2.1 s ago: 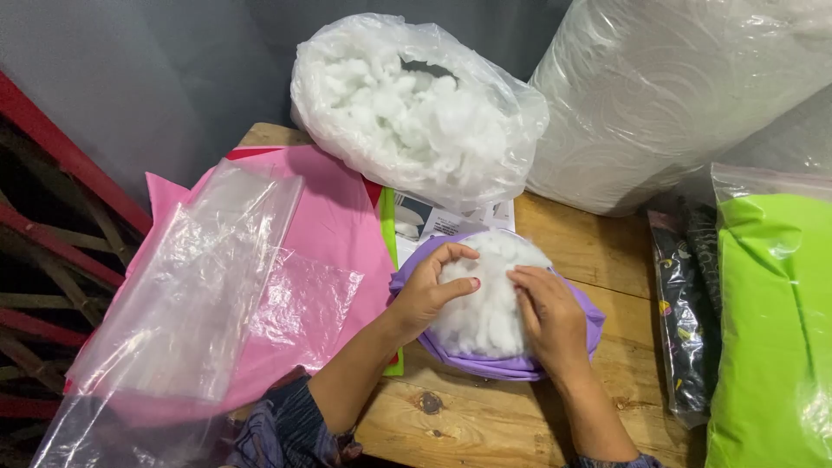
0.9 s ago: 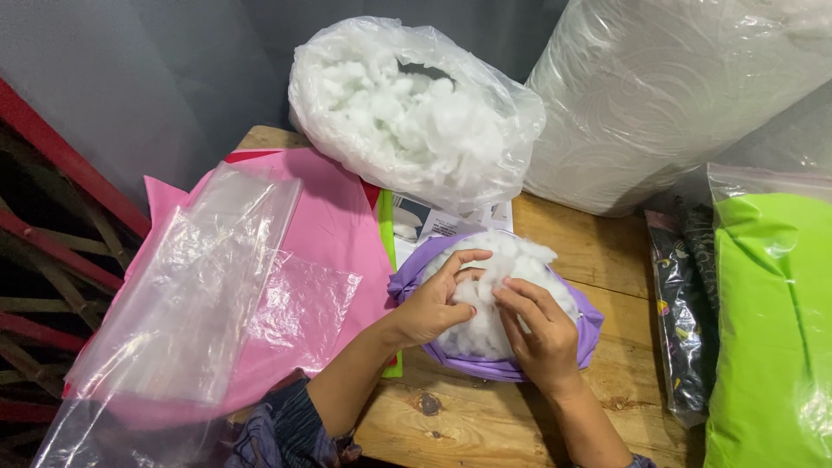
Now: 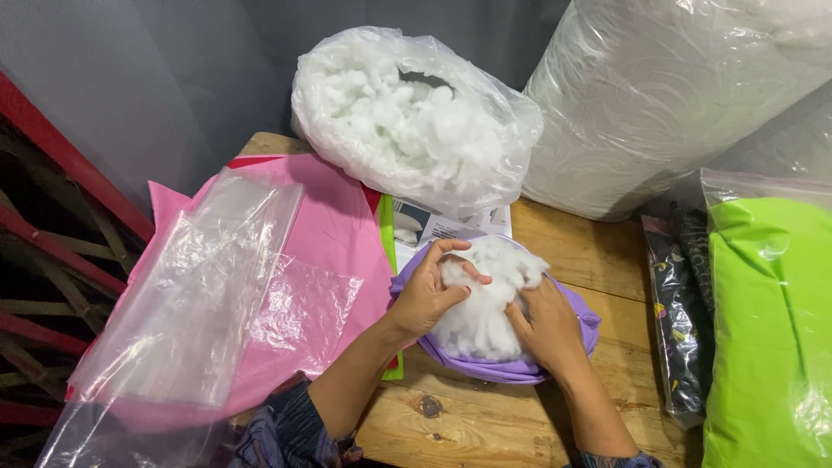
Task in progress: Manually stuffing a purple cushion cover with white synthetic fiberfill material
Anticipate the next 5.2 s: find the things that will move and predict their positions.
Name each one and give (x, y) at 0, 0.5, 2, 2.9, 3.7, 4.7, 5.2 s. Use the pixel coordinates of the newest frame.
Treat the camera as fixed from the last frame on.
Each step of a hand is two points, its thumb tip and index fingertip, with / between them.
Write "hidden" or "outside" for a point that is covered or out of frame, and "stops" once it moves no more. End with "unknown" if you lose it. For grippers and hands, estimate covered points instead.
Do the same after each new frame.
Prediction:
left hand: (468, 296)/(468, 250) (456, 298)/(470, 252) (488, 309)/(489, 278) (491, 307)/(491, 299) (438, 248)/(434, 239) (468, 304)/(461, 293) (483, 303)/(497, 268)
right hand: (502, 302)/(506, 287) (494, 308)/(495, 277) (512, 309)/(510, 310) (510, 314)/(506, 307) (597, 262)/(606, 252) (516, 307)/(508, 291) (522, 319)/(517, 278)

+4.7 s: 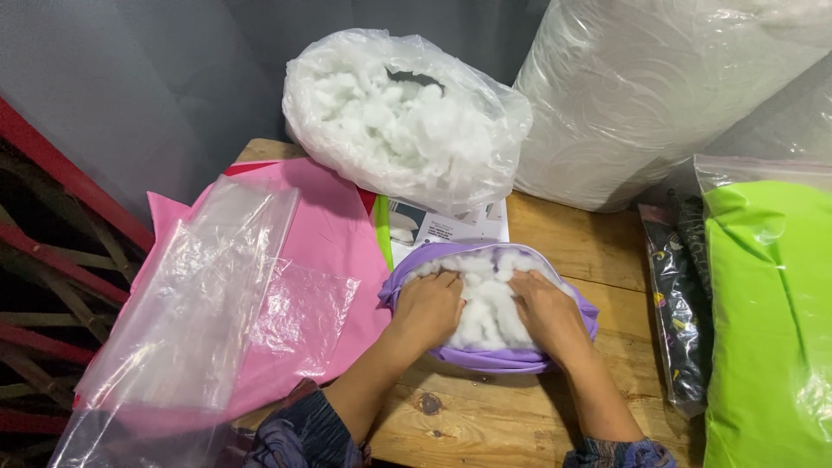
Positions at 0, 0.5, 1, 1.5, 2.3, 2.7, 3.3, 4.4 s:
mound of white fiberfill stuffing: (486, 302) (494, 292) (489, 292) (495, 288) (490, 288) (498, 289) (488, 291) (488, 290)
left hand: (464, 300)/(457, 289) (475, 298)/(487, 262) (476, 333)/(480, 277) (466, 297)/(484, 275) (493, 311)/(492, 310) (482, 300)/(484, 294) (480, 324)/(491, 316) (462, 271)/(471, 268)
right hand: (513, 301)/(504, 286) (515, 313)/(508, 272) (490, 317)/(489, 271) (509, 330)/(522, 317) (545, 302)/(544, 295) (573, 268)/(569, 264) (513, 304)/(509, 284) (484, 348)/(474, 316)

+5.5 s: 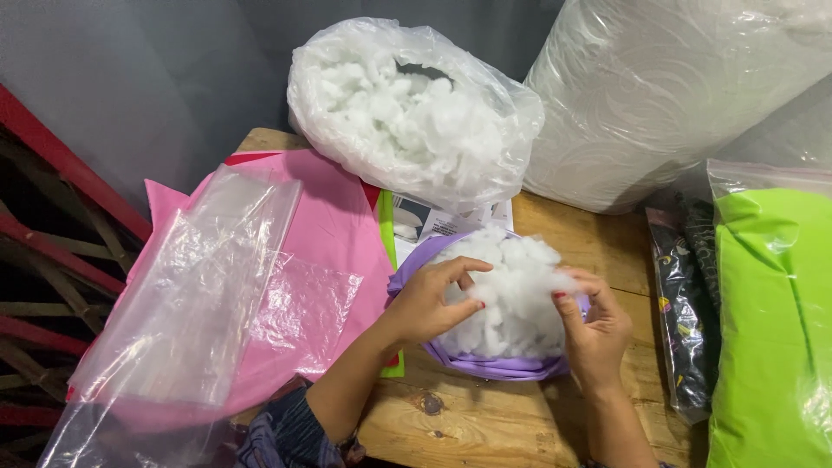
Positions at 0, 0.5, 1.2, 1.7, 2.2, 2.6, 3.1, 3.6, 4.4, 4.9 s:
left hand: (479, 302)/(489, 272) (454, 261)/(459, 254) (491, 303)/(487, 290) (448, 250)/(439, 248) (491, 321)/(481, 312) (469, 325)/(474, 315) (474, 321)/(485, 304) (483, 288)/(488, 264) (475, 339)/(497, 269) (466, 314)/(495, 260)
right hand: (555, 292)/(560, 289) (489, 335)/(493, 323) (515, 319)/(521, 318) (623, 341)/(612, 327) (498, 339)/(504, 338) (506, 297)/(510, 258) (492, 323)/(494, 297) (497, 319)/(500, 286) (487, 342)/(491, 284) (508, 340)/(506, 272)

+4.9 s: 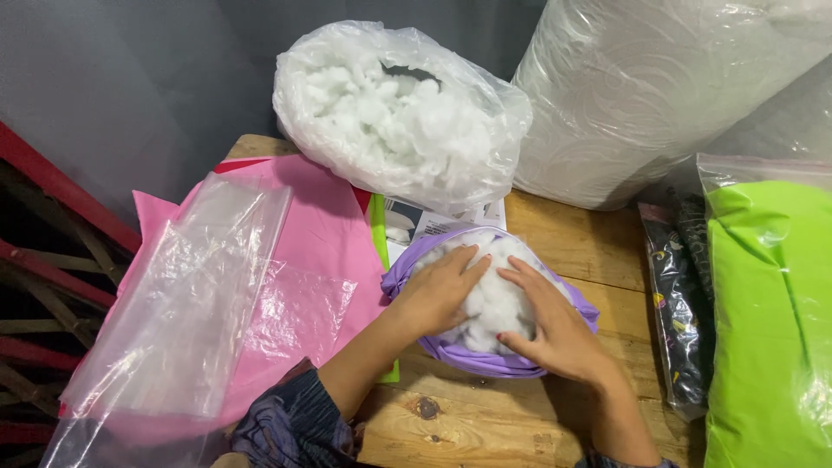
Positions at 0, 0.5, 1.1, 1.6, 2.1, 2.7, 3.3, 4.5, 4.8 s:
left hand: (460, 315)/(488, 260) (473, 298)/(487, 258) (474, 300)/(473, 265) (534, 323)/(552, 296) (546, 295)/(552, 277) (506, 308)/(511, 291) (493, 346)/(499, 273) (465, 339)/(483, 273) (478, 346)/(497, 273)
right hand: (502, 341)/(498, 273) (474, 307)/(482, 274) (487, 309)/(493, 263) (572, 317)/(571, 293) (563, 287)/(555, 267) (548, 312)/(549, 294) (498, 323)/(504, 277) (488, 304)/(491, 271) (502, 296)/(504, 264)

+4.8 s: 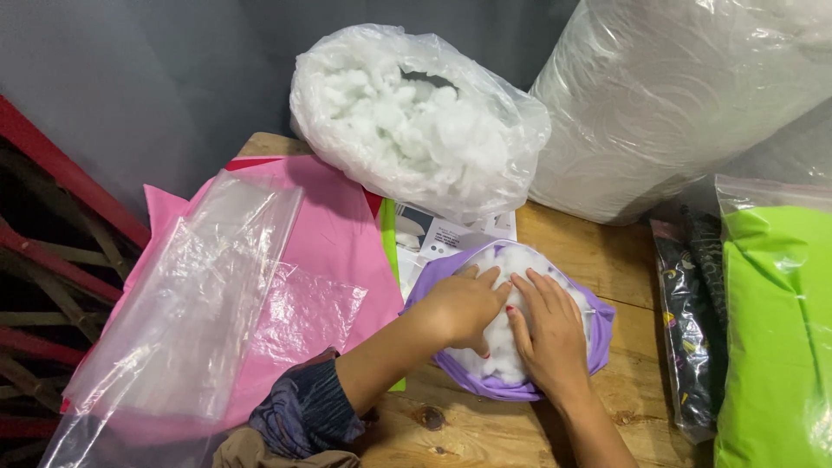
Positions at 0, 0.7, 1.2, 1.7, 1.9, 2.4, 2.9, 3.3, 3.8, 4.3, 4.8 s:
small clump of white fiberfill: hidden hidden (485, 103) (532, 133) (524, 246) (510, 291) (489, 290) (485, 279) (495, 294) (503, 294) (502, 296)
left hand: (486, 361)/(507, 286) (443, 158)/(436, 107) (439, 144)/(437, 117) (478, 186)/(518, 202) (473, 214)/(529, 230) (499, 297)/(496, 289) (483, 287)/(483, 281) (471, 291)/(484, 260) (501, 304)/(496, 283) (500, 295)/(502, 287) (514, 315)/(508, 278)
right hand: (512, 310)/(515, 278) (468, 165)/(455, 113) (514, 92)/(513, 73) (575, 136)/(581, 125) (568, 242)/(569, 227) (532, 320)/(543, 289) (598, 294)/(610, 286) (531, 311)/(518, 298) (545, 312)/(544, 295) (559, 305)/(561, 307) (551, 306)/(556, 308)

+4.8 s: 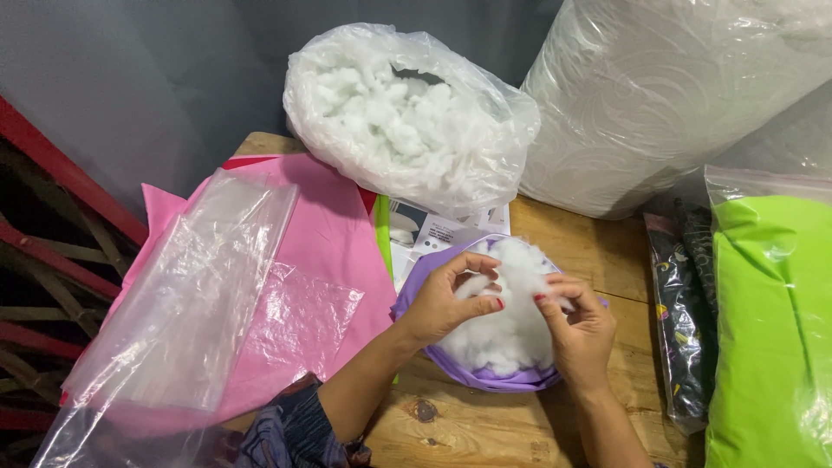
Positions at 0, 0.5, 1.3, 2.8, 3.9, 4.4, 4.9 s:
small clump of white fiberfill: (491, 286) (466, 273) (469, 284) (479, 276) hidden hidden hidden
left hand: (502, 304)/(497, 268) (484, 274)/(484, 269) (474, 293)/(471, 280) (474, 299)/(487, 253) (463, 304)/(477, 298) (487, 315)/(486, 278) (476, 333)/(479, 286)
right hand: (540, 295)/(545, 298) (569, 287)/(569, 295) (502, 317)/(488, 293) (537, 289)/(533, 274) (546, 300)/(530, 292) (490, 311)/(493, 271) (482, 319)/(488, 278)

